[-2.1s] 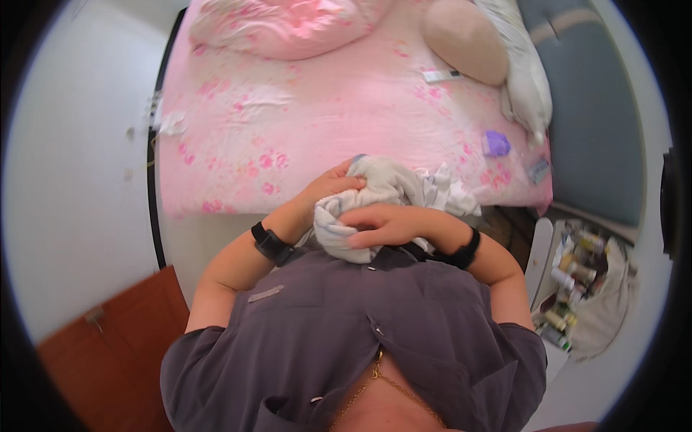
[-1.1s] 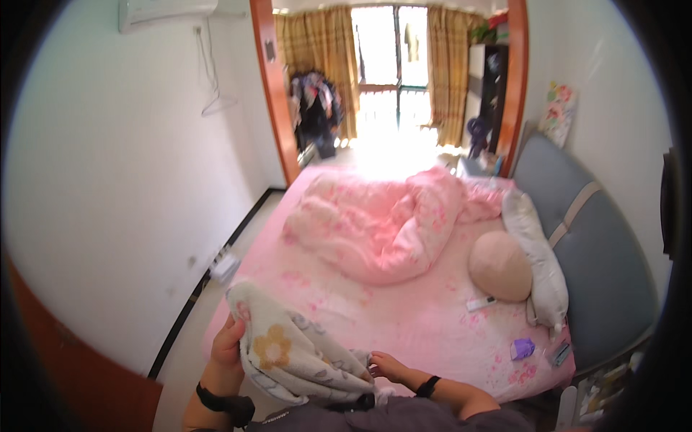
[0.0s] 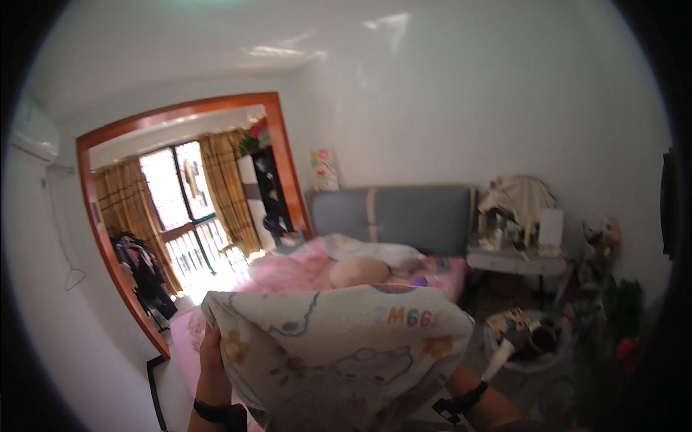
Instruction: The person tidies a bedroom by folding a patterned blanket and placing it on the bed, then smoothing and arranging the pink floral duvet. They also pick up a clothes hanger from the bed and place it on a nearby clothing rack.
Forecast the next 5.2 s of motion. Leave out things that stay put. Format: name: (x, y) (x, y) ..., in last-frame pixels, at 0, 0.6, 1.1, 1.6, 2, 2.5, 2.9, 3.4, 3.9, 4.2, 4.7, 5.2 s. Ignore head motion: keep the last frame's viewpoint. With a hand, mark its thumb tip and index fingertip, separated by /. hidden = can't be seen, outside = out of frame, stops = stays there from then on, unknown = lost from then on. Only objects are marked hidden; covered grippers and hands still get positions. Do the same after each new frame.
white cartoon-patterned blanket: (341, 351) outside outside hidden outside (521, 431) outside hidden hidden hidden hidden hidden
left hand: (227, 323)/(233, 309) outside outside (567, 429)/(560, 414) (530, 419)/(525, 408) (518, 425)/(521, 413) outside unknown
right hand: (429, 328)/(420, 320) outside unknown

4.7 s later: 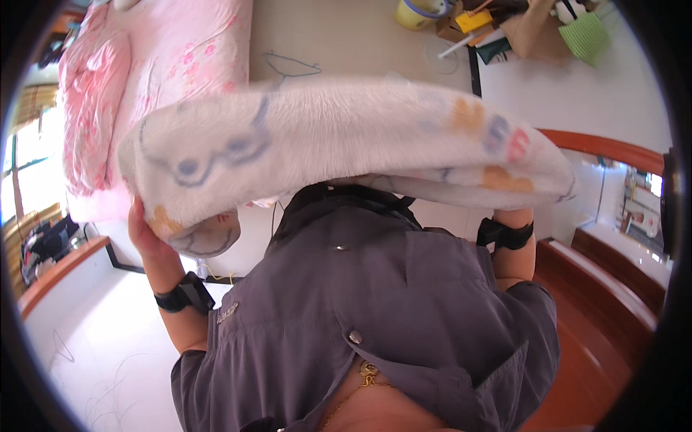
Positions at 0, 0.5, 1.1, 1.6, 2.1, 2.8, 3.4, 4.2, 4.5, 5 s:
white cartoon-patterned blanket: (341, 140) (352, 140) (378, 84) (367, 96) (373, 117) (363, 175) (367, 179) (370, 135) (368, 124) (398, 145)
left hand: (150, 201)/(160, 172) (168, 151)/(178, 135) (133, 93)/(136, 78) (132, 120)/(138, 103) (127, 119)/(135, 106) (151, 175)/(157, 163) (158, 192)/(159, 176) (334, 106)/(333, 109) (368, 105)/(380, 112) (331, 136)/(325, 113)
right hand: (476, 150)/(454, 139) (525, 124)/(512, 113) (565, 65)/(554, 55) (584, 77)/(572, 63) (564, 105)/(555, 97) (524, 180)/(519, 173) (518, 206)/(516, 195) (414, 103)/(411, 112) (373, 116)/(384, 120) (446, 141)/(448, 137)

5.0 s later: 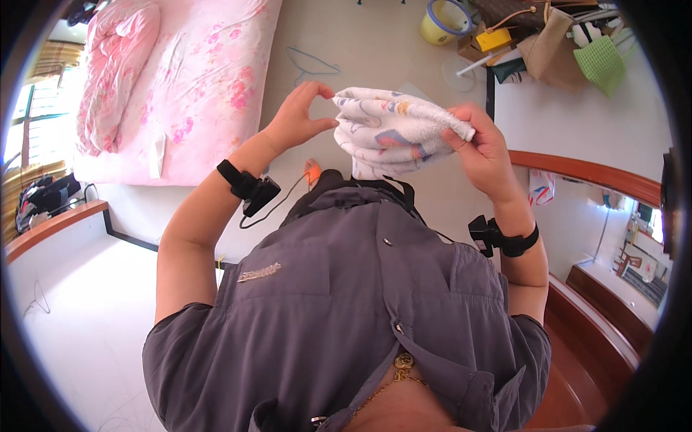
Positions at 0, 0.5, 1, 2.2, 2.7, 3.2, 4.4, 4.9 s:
white cartoon-patterned blanket: (395, 130) (439, 161) (389, 74) (146, 137) (138, 112) (218, 114) (226, 105) (217, 102)
left hand: (335, 122)/(332, 99) (328, 129)/(334, 123) (234, 45)/(236, 30) (52, 222)/(52, 216) (135, 215)/(128, 208) (229, 196)/(228, 193) (217, 159)/(222, 165) (209, 158)/(214, 161)
right hand: (443, 131)/(445, 128) (532, 191)/(534, 186) (542, 88)/(538, 88) outside (209, 25)/(201, 24) (289, 81)/(290, 80) (264, 85)/(275, 85) (260, 80)/(264, 81)

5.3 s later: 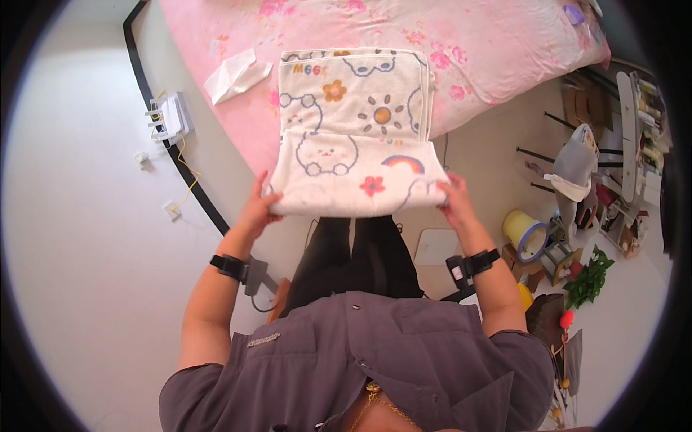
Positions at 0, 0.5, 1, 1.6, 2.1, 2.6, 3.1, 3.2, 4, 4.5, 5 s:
white cartoon-patterned blanket: (357, 135) (351, 84) (353, 84) (359, 88) (332, 98) (297, 133) stops
white tissue: (236, 77) (236, 77) (236, 77) (236, 77) (236, 77) (236, 77) (239, 73) (252, 69) (257, 96) stops
left hand: (278, 188)/(277, 177) (285, 93)/(274, 90) (286, 90)/(283, 93) (289, 92)/(277, 91) (273, 123)/(264, 117) (238, 155)/(233, 144) (246, 99)/(246, 92) (248, 100)/(248, 95) (280, 270)/(281, 255) (246, 276)/(247, 259) (135, 227)/(135, 216)
right hand: (440, 178)/(442, 173) (430, 89)/(440, 95) (410, 50)/(418, 53) (434, 72)/(436, 79) (400, 94)/(404, 87) (374, 151)/(385, 130) (342, 245)/(355, 232) (340, 249)/(352, 239) (396, 304)/(403, 296) (362, 297)/(369, 289) (195, 239)/(202, 225)

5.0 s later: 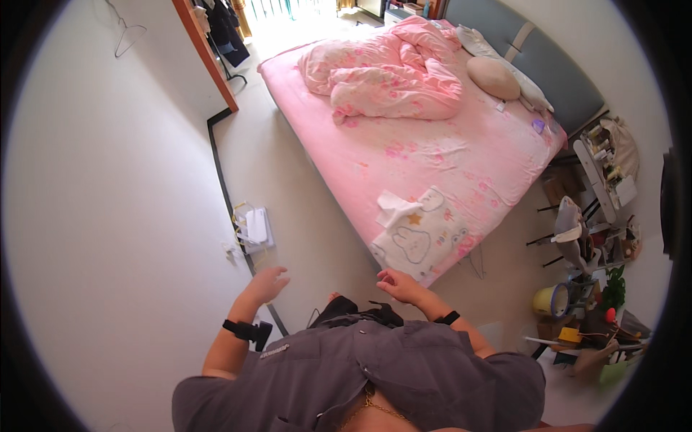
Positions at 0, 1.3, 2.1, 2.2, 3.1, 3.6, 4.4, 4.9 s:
pink floral duvet: (384, 73) (384, 73) (379, 64) (374, 59) (392, 90) (383, 83) (372, 75) (382, 92)
left hand: (291, 278)/(288, 270) (323, 105)/(325, 112) (365, 80)/(371, 88) (363, 75)/(369, 86) (309, 73)/(326, 85) (348, 43)/(348, 42) (365, 103)/(369, 107) (337, 108)/(338, 121)
right hand: (384, 285)/(386, 277) (376, 159)/(377, 165) (359, 119)/(359, 128) (380, 93)/(372, 99) (477, 206)/(477, 200) (471, 179)/(468, 174) (439, 138)/(436, 141) (417, 197)/(416, 198)

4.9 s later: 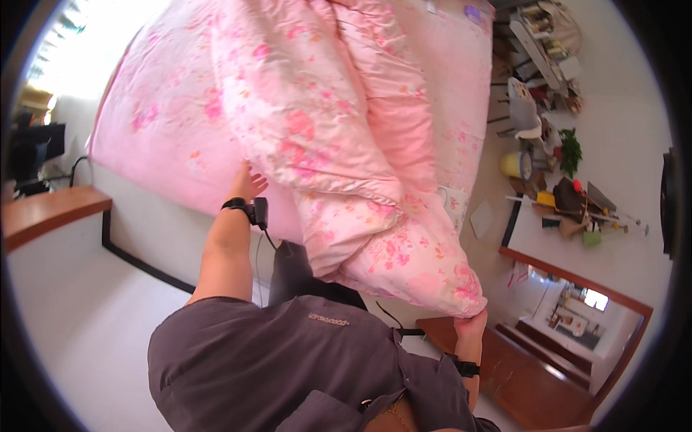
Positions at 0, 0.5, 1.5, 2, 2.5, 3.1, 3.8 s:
pink floral duvet: (341, 140) (349, 143) (498, 283) (417, 193) (442, 181) (435, 171) (445, 162)
left hand: (244, 159)/(254, 167) (237, 57)/(247, 57) (436, 270)/(453, 262) (415, 256)/(417, 242) (454, 233)/(452, 225) (445, 277)/(438, 274) (469, 197)/(465, 194)
right hand: (481, 296)/(473, 285) (475, 284)/(467, 272) (533, 319)/(532, 313) (482, 334)/(480, 331) (519, 300)/(517, 299) (535, 239)/(532, 239) (504, 193)/(504, 194)

